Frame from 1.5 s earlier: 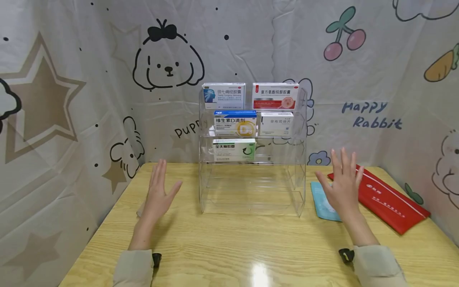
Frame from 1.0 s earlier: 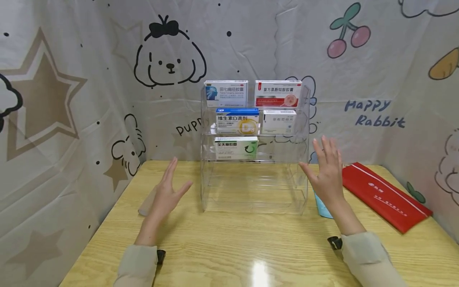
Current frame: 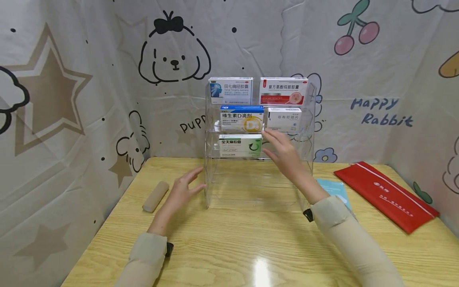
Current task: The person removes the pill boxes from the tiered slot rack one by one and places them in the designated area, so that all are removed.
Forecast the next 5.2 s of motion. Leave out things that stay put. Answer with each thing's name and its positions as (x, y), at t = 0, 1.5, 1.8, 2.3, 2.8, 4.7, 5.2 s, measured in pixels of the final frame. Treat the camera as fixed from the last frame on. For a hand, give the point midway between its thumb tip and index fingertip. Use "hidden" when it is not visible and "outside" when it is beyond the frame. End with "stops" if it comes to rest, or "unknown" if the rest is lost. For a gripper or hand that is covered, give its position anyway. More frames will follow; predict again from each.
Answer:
green and white pill box: (240, 146) (240, 145) (240, 140) (241, 142) (240, 166) (226, 227) (225, 226)
right hand: (261, 141) (257, 141) (258, 140) (261, 143) (260, 166) (244, 220) (243, 216)

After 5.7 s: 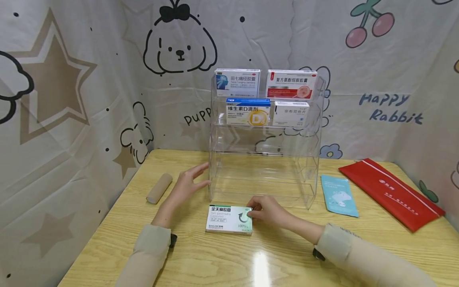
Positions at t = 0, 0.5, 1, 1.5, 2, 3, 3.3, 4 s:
right hand: (247, 210) (247, 211) (251, 195) (270, 154) (291, 118) (294, 112) (295, 113) (297, 105)

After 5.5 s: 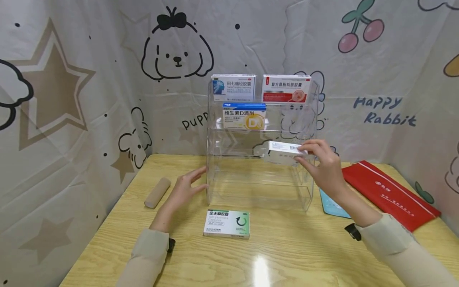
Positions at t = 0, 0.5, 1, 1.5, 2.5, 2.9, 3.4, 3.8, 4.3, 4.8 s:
small white pill box: (286, 153) (283, 195) (282, 221) (280, 228) stops
right hand: (295, 154) (291, 193) (289, 216) (287, 221) (283, 216) (283, 216) (286, 208) (286, 183) (278, 145) (268, 118)

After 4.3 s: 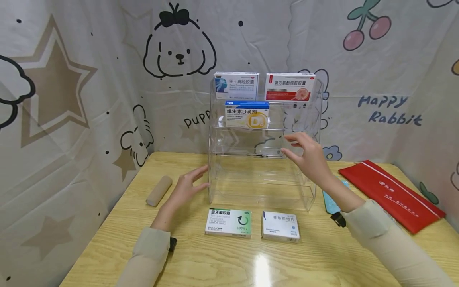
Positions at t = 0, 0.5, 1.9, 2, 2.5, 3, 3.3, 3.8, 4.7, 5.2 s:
blue and orange vitamin D box: (247, 115) (247, 115) (247, 113) (247, 110) (252, 102) (246, 143) (241, 186) (231, 241) (225, 260) (225, 258)
right hand: (281, 145) (271, 117) (261, 108) (262, 106) (269, 105) (266, 146) (261, 186) (251, 236) (243, 247) (243, 244)

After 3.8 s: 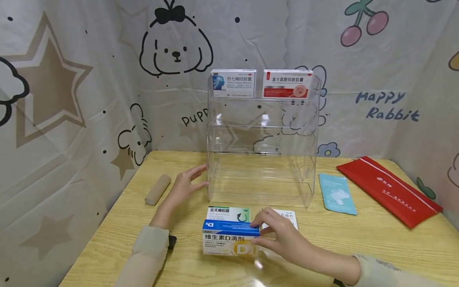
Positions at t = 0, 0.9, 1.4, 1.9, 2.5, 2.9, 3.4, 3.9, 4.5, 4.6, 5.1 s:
blue and orange vitamin D box: (230, 238) (224, 258) stops
red and white pill box: (288, 84) (288, 84) (288, 84) (288, 84) (288, 84) (288, 84) (288, 84) (288, 84) (286, 84) (286, 82) (284, 75)
right hand: (250, 233) (242, 244) (242, 242) (241, 243) (246, 221) (266, 161) (294, 93) (301, 78) (301, 77) (300, 75) (300, 67)

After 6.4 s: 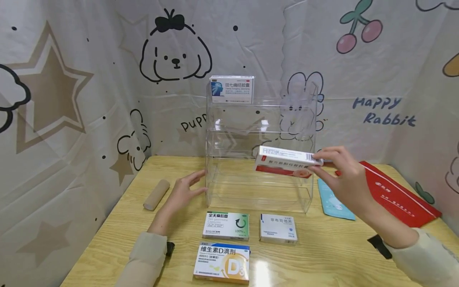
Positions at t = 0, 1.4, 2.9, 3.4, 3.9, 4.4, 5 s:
red and white pill box: (287, 162) (290, 268) stops
right hand: (309, 162) (306, 254) (303, 252) (306, 234) (299, 172) (274, 111) (248, 83)

